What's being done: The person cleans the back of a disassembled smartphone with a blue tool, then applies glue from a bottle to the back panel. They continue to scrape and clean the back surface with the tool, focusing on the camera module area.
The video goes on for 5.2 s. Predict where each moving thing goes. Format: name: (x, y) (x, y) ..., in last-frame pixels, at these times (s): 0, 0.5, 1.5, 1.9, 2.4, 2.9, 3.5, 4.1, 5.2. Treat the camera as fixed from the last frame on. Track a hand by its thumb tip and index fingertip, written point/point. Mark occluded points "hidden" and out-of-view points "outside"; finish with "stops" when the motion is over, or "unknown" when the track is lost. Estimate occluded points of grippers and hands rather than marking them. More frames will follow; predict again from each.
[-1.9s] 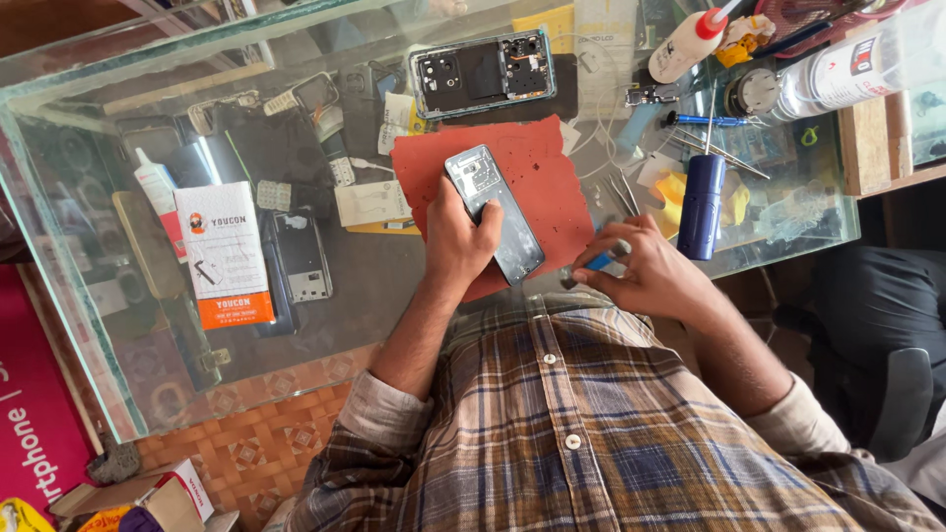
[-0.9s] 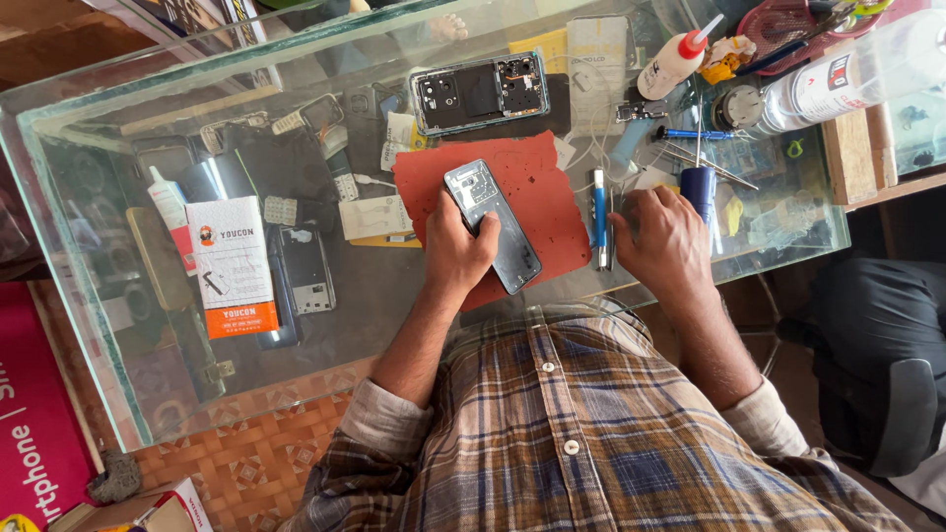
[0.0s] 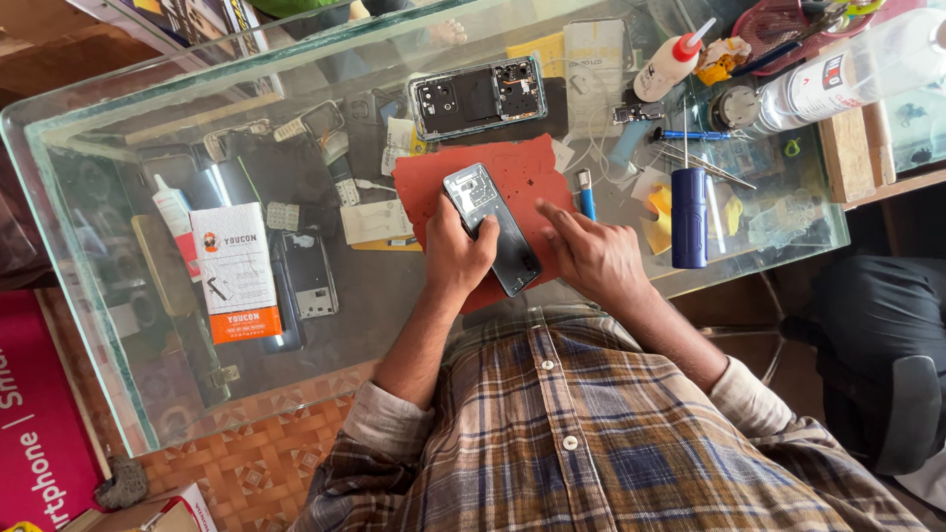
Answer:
blue-handled cleaning brush: (588, 211) (575, 187) (602, 178) stops
metal tweezers: (589, 204) (553, 201) hidden hidden (520, 177) (521, 175) (553, 262) (549, 264) hidden
right hand: (549, 230)/(546, 206) (559, 220)/(553, 188) (514, 186)/(506, 168) (512, 188)/(499, 167) (519, 190)/(505, 171) (517, 190)/(503, 169) (562, 283)/(545, 260) (562, 286)/(547, 264) (514, 195)/(496, 167)

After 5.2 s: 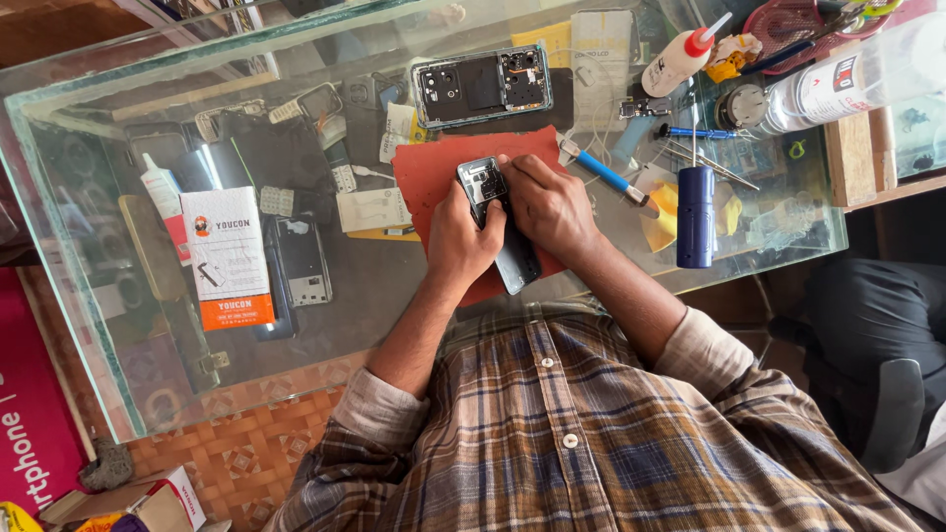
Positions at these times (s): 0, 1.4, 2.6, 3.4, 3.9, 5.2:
dark smartphone back panel: (498, 225) (496, 225) (485, 227) (474, 226) (488, 225) (493, 225)
left hand: (497, 202)/(486, 190) (495, 202)/(484, 193) (485, 204)/(471, 197) (475, 203)/(462, 190) (487, 203)/(475, 194) (491, 202)/(480, 194)
right hand: (514, 187)/(498, 158) (513, 185)/(499, 166) (504, 192)/(490, 162) (493, 191)/(483, 159) (505, 188)/(492, 160) (542, 241)/(527, 233)

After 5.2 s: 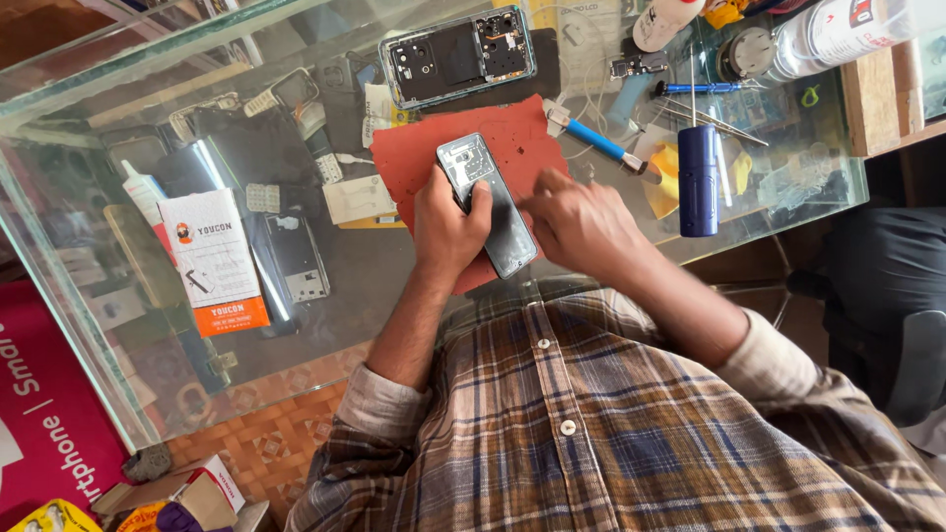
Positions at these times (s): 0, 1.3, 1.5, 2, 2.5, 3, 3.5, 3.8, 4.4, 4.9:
metal tweezers: hidden (483, 144) (478, 151) (475, 149) (505, 139) (560, 257) (539, 191) (523, 168) (496, 166) (507, 153)
left hand: (483, 182)/(471, 174) (484, 185)/(471, 177) (486, 186)/(470, 176) (485, 186)/(469, 175) (484, 185)/(472, 179) (482, 183)/(470, 178) (481, 187)/(463, 149) (487, 187)/(475, 167) stops
right hand: (538, 218)/(523, 211) (488, 167)/(462, 143) (490, 175)/(467, 153) (487, 171)/(461, 154) (506, 155)/(492, 143) (573, 271)/(550, 260) (536, 197)/(529, 170) (506, 163)/(500, 148) (489, 172)/(478, 155) (507, 167)/(492, 148)

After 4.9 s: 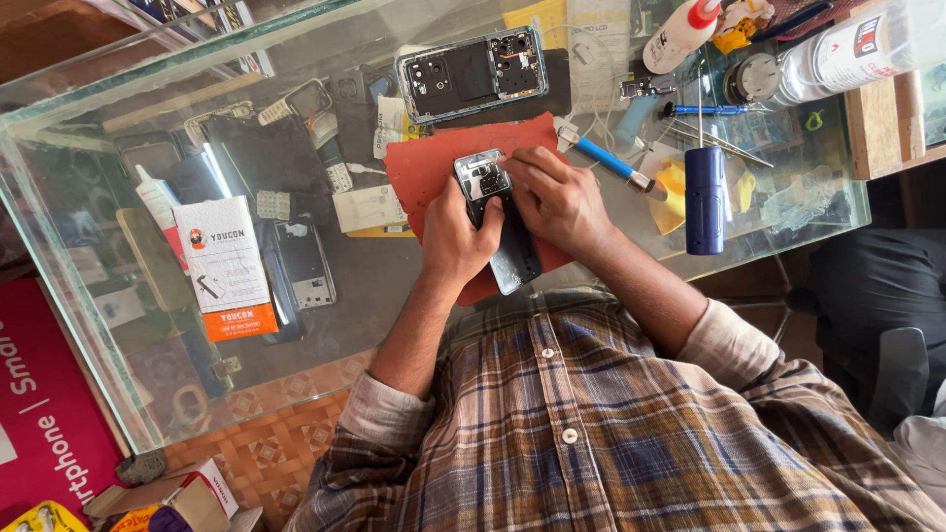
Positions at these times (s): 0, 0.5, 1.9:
dark smartphone back panel: (498, 222) (497, 221) (463, 205)
metal tweezers: (516, 167) (516, 164) (565, 223)
left hand: (495, 201)/(484, 183) (495, 200)/(484, 177) (464, 208)/(422, 186)
right hand: (515, 181)/(501, 162) (516, 176)/(503, 160) (561, 227)/(555, 214)

